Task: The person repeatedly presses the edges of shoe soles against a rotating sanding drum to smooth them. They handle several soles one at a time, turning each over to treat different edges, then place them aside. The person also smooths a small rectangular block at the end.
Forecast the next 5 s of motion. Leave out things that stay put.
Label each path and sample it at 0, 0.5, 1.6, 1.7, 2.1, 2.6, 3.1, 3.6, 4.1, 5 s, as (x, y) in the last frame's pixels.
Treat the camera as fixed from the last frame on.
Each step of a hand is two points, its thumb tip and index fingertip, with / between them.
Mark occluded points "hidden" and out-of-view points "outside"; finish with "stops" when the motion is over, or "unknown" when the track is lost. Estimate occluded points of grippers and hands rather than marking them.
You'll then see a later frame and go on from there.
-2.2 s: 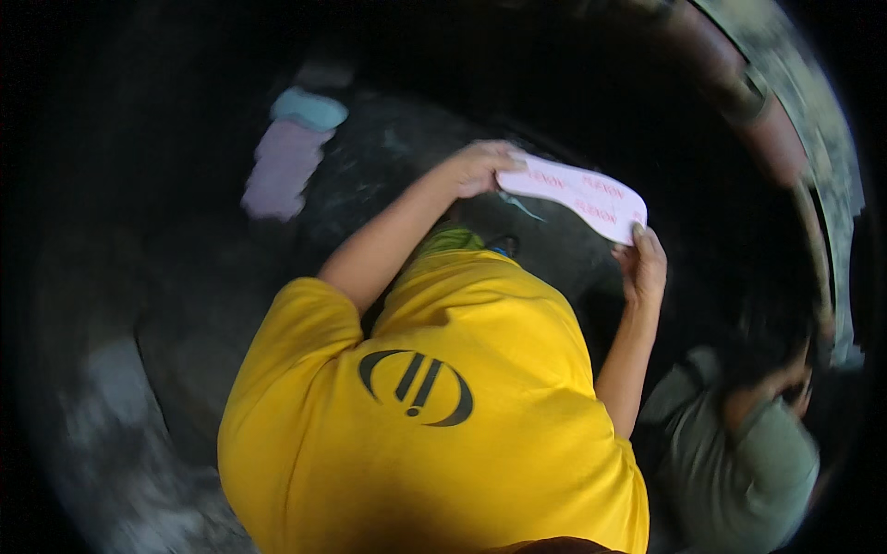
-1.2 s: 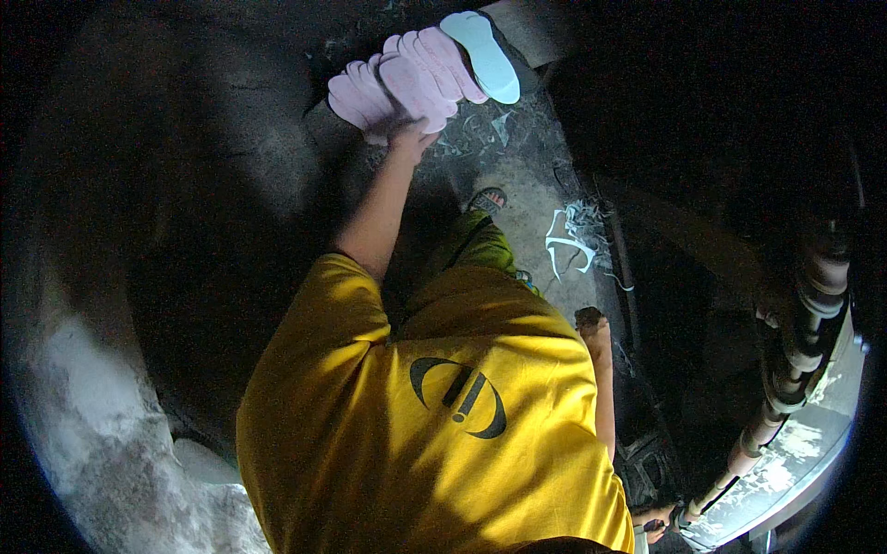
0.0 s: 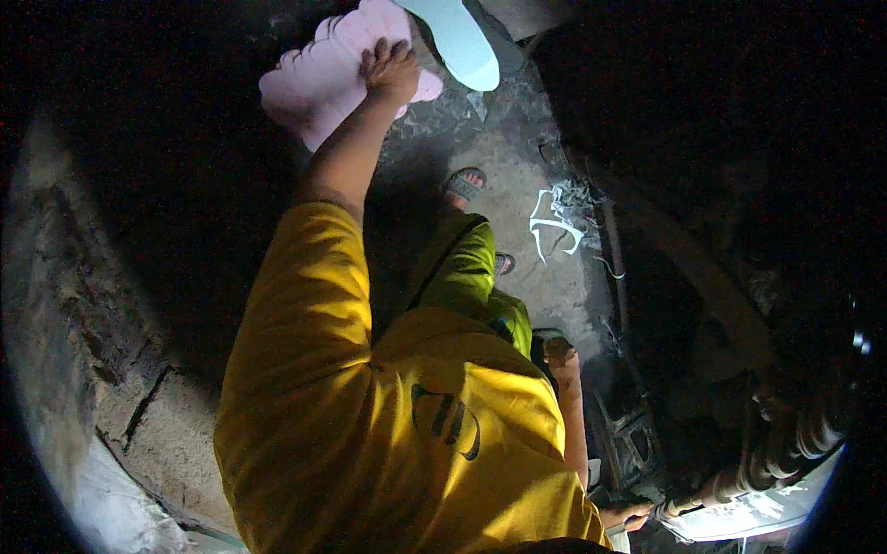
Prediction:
pink and light blue shoe sole: (455, 35) (455, 27) (641, 407) (651, 420) (688, 416) (703, 424) (660, 444) (655, 417) (683, 409) (709, 394)
left hand: (414, 69)/(411, 54) (490, 49)/(443, 52) (664, 504)/(666, 491) (668, 511)/(671, 498) (720, 478)/(721, 473) (733, 484)/(736, 478) (712, 520)/(712, 514) (699, 515)/(699, 504) (680, 504)/(683, 487) (719, 463)/(720, 461)
right hand: (546, 351)/(546, 345) (561, 335)/(571, 326) (676, 526)/(673, 520) (676, 532)/(675, 526) (695, 538)/(694, 527) (706, 542)/(706, 536) (659, 542)/(660, 541) (702, 523)/(698, 512) (705, 527)/(705, 519) (705, 527)/(706, 519)

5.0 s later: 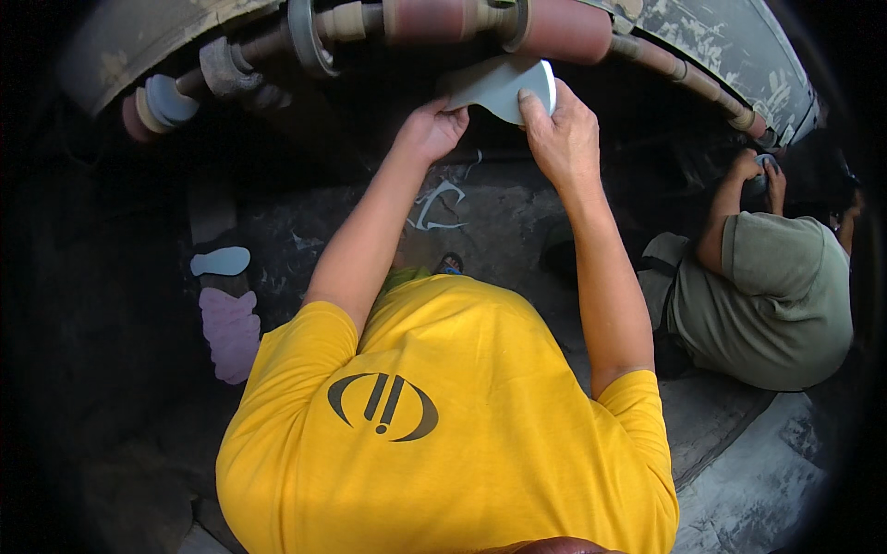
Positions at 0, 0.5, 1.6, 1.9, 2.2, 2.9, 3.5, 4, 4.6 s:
pink and light blue shoe sole: (496, 87) (568, 119) (499, 136) (482, 97) (512, 74) (515, 144) (570, 124) (564, 160) (509, 140)
left hand: (444, 95)/(453, 89) (499, 63)/(511, 58) (470, 185)/(481, 168) (429, 106)/(444, 95) (448, 50)/(456, 44) (458, 120)/(470, 109) (491, 80)/(502, 70) (564, 95)/(571, 87) (470, 205)/(479, 186)
right hand: (529, 93)/(536, 91) (593, 174)/(598, 163) (516, 66)/(521, 76) (516, 76)/(518, 82) (542, 76)/(543, 76) (553, 213)/(563, 152) (608, 170)/(609, 165) (547, 202)/(549, 189) (536, 81)/(538, 89)

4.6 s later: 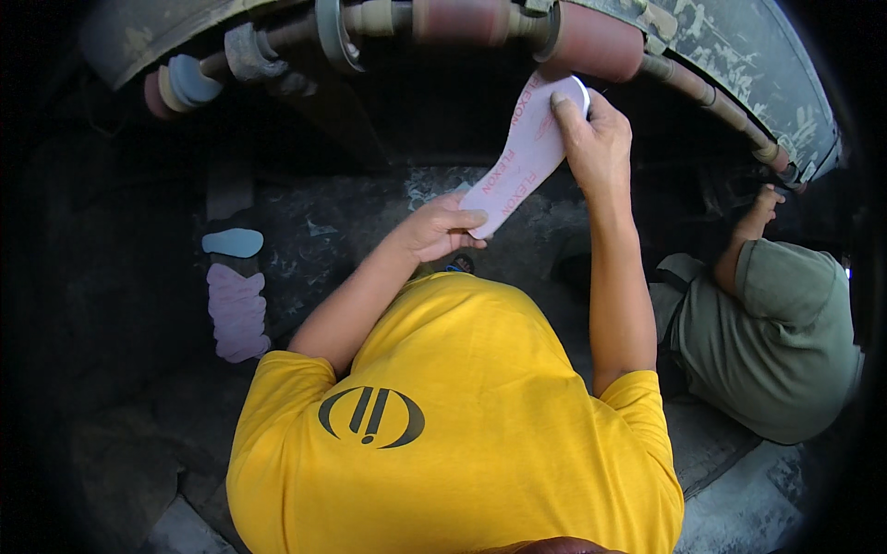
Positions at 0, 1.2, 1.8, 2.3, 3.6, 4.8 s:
pink and light blue shoe sole: (527, 152) (558, 184) (524, 163) (519, 94) (248, 264) (238, 279)
left hand: (483, 215)/(494, 195) (554, 94)/(566, 86) (502, 220)/(516, 207) (450, 83)/(462, 73) (221, 290)/(225, 289) (207, 254)/(212, 268)
right hand: (559, 96)/(561, 104) (564, 268)/(566, 246) (543, 80)/(542, 91) (569, 97)/(564, 96) (319, 288)/(327, 287) (319, 282)/(320, 283)

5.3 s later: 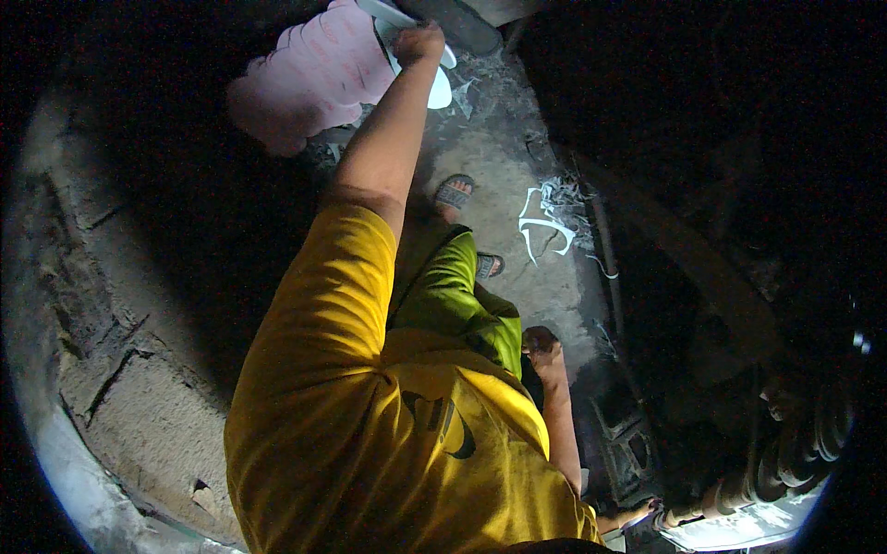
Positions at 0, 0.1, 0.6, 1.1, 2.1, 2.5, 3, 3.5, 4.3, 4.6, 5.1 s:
pink and light blue shoe sole: (427, 78) (427, 78) (427, 78) (427, 78) (570, 252) (602, 360) (680, 468) (687, 486) (663, 468) (667, 457) (690, 432)
pink and light blue shoe sole: (406, 25) (400, 29) (399, 23) (409, 29) (445, 13) (449, 37) stops
left hand: (436, 23)/(410, 36) (438, 38)/(413, 41) (457, 40)/(433, 34) (436, 33)/(408, 26) (480, 31)/(450, 29) (653, 428)/(656, 415) (701, 505)/(701, 503) (717, 516)/(719, 511) (704, 530)/(704, 521) (663, 535)/(663, 524) (688, 498)/(689, 487)
right hand: (531, 341)/(527, 336) (534, 339)/(529, 335) (551, 342)/(547, 335) (539, 231)/(532, 226) (602, 326)/(597, 312) (642, 497)/(643, 483) outside/(672, 551) outside (695, 543)/(693, 531) (709, 528)/(702, 523) (703, 539)/(703, 532)

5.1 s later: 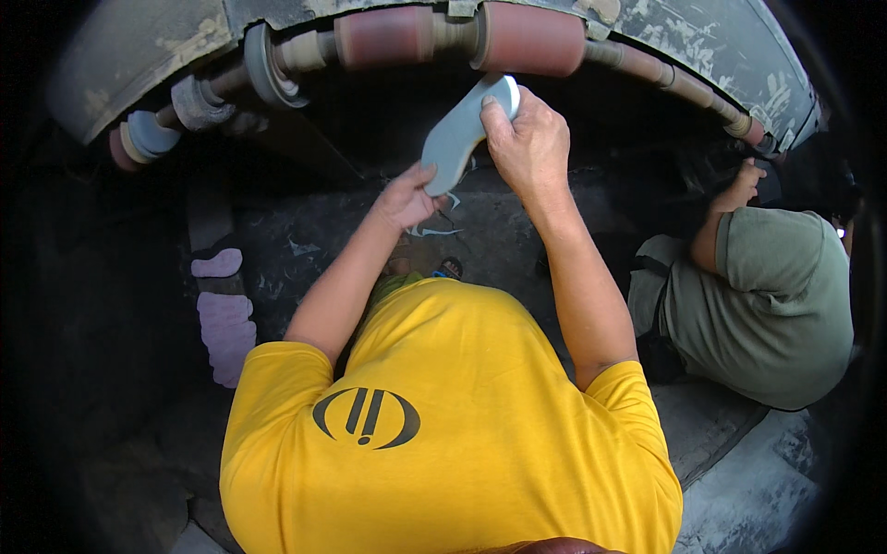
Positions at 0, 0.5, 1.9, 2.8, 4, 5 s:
pink and light blue shoe sole: (467, 132) (492, 98) (481, 149) (518, 115) (532, 154) (461, 152)
left hand: (430, 165)/(444, 155) (437, 90)/(447, 79) (435, 204)/(450, 185) (435, 61)/(448, 47) (458, 73)/(474, 60) (394, 188)/(413, 171)
right hand: (490, 101)/(498, 102) (514, 118)/(524, 113) (475, 114)/(484, 116) (502, 134)/(515, 124) (539, 202)/(545, 197) (471, 84)/(477, 90)

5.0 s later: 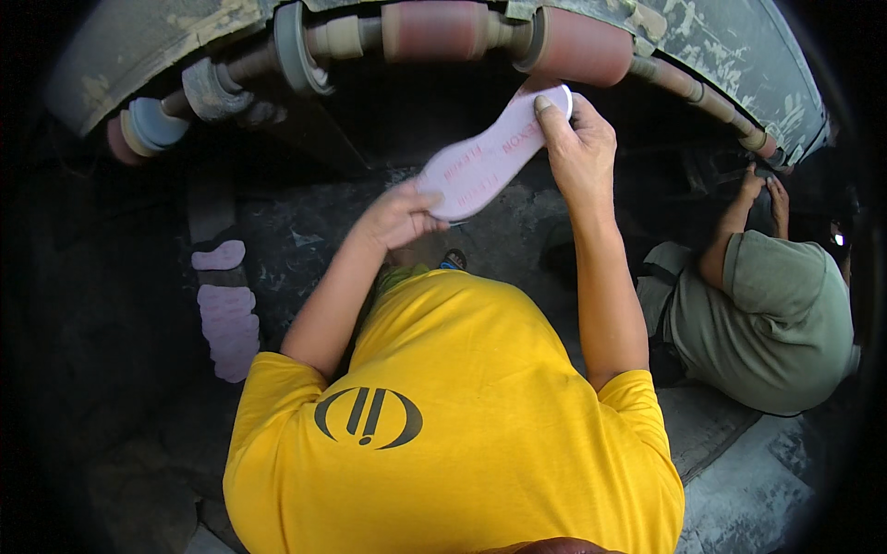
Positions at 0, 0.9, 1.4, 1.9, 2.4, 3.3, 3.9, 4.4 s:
pink and light blue shoe sole: (495, 155) (555, 173) (516, 172) (496, 119) (603, 158) (267, 313) (179, 326) (178, 309)
left hand: (438, 195)/(454, 175) (527, 89)/(542, 80) (513, 170)/(527, 156) (424, 141)/(438, 128) (503, 105)/(514, 84) (258, 328)/(285, 307) (186, 325)/(186, 330) (182, 281)/(183, 286)
right hand: (541, 99)/(540, 104) (568, 265)/(572, 264) (532, 102)/(534, 114) (541, 115)/(539, 115) (631, 224)/(633, 202) (409, 281)/(414, 289) (311, 315)/(312, 309) (274, 308)/(276, 301)

